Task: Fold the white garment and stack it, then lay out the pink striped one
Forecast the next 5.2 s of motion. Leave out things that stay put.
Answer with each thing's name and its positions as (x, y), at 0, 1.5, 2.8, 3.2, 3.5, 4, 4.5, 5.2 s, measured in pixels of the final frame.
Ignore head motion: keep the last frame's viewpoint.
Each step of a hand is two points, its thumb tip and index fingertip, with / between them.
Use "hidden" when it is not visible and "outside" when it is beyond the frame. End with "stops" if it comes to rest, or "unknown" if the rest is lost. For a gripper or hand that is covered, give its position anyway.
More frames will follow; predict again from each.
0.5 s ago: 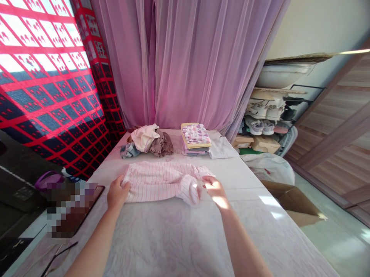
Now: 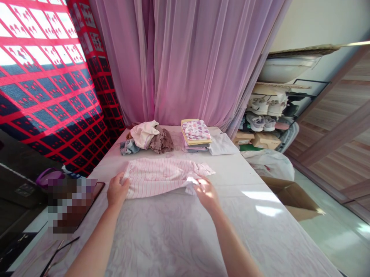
pink striped pants: (159, 177) (162, 178) (163, 181) (163, 187) (164, 186) (164, 183) stops
left hand: (127, 179)/(124, 173) (126, 178)/(125, 175) (131, 201)/(133, 203) (137, 198)/(137, 200) (135, 175)/(133, 170) (132, 165)/(127, 166) (132, 164)/(121, 160) (126, 163)/(125, 163)
right hand: (195, 185)/(193, 183) (178, 175)/(179, 177) (201, 205)/(200, 210) (209, 194)/(210, 191) (228, 193)/(232, 180) (245, 192)/(243, 181) (222, 171)/(220, 166) (221, 147)/(222, 147)

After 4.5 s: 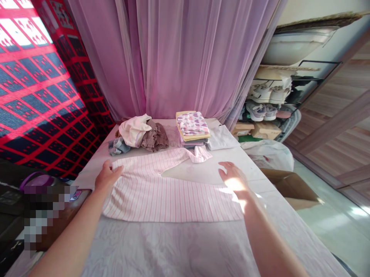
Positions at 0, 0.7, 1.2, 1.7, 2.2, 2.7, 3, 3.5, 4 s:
left hand: (122, 165)/(110, 161) (116, 164)/(115, 165) (109, 165)/(109, 165) (113, 168)/(110, 163) (140, 185)/(137, 175) (125, 186)/(126, 179) (117, 185)/(110, 187) (109, 184)/(107, 184) (114, 186)/(107, 181)
right hand: (222, 168)/(219, 163) (220, 141)/(222, 142) (226, 130)/(232, 128) (200, 134)/(201, 130) (160, 203)/(158, 187) (181, 200)/(178, 189) (192, 196)/(188, 188) stops

